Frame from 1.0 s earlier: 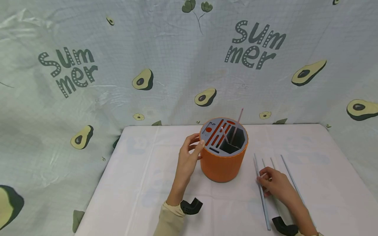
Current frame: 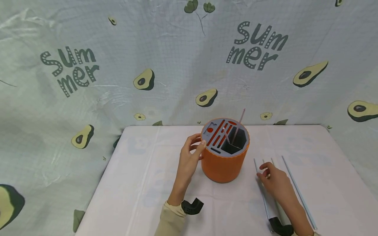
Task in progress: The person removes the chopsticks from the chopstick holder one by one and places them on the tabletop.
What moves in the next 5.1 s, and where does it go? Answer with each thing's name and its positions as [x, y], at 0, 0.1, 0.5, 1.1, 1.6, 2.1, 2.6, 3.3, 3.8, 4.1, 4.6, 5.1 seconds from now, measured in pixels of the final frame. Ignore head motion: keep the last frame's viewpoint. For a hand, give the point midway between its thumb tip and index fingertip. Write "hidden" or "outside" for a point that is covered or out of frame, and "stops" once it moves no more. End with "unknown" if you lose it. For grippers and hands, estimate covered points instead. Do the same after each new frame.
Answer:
pink chopstick: [238, 128] [238, 128] [238, 128] [238, 128] [238, 128] [238, 128] [238, 127] [230, 137] [229, 137] [228, 136] [229, 135] [239, 129]
right hand: [257, 172] [256, 170] [253, 158] [250, 146] [248, 134] [241, 129] [236, 128] [232, 129] [229, 137] [229, 141] [228, 141] [235, 129]

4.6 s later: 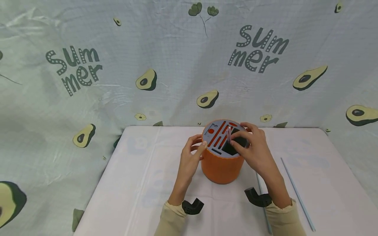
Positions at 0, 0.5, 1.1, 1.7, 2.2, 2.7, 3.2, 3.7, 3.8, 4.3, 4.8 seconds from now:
pink chopstick: [230, 136] [239, 130] [268, 122] [285, 134] [283, 152] [290, 164] [304, 166] [306, 179] [305, 182] [307, 190] [307, 191]
right hand: [229, 142] [237, 130] [264, 122] [292, 128] [284, 144] [288, 154] [300, 156] [299, 169] [298, 173] [297, 179] [296, 179]

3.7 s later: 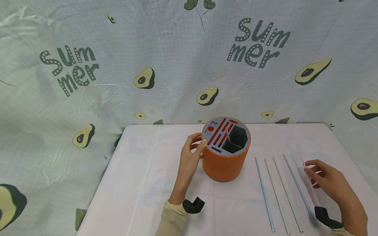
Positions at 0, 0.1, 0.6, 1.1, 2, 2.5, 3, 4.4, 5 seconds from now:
pink chopstick: [308, 178] [307, 181] [310, 190] [310, 191] [312, 199] stops
pink chopstick: [229, 134] [229, 134] [229, 134] [229, 134] [229, 134] [229, 134] [229, 134] [235, 133] [290, 117]
right hand: [302, 166] [301, 171] [300, 176] [299, 176] [287, 157] [263, 149] [240, 143] [233, 136] [280, 112]

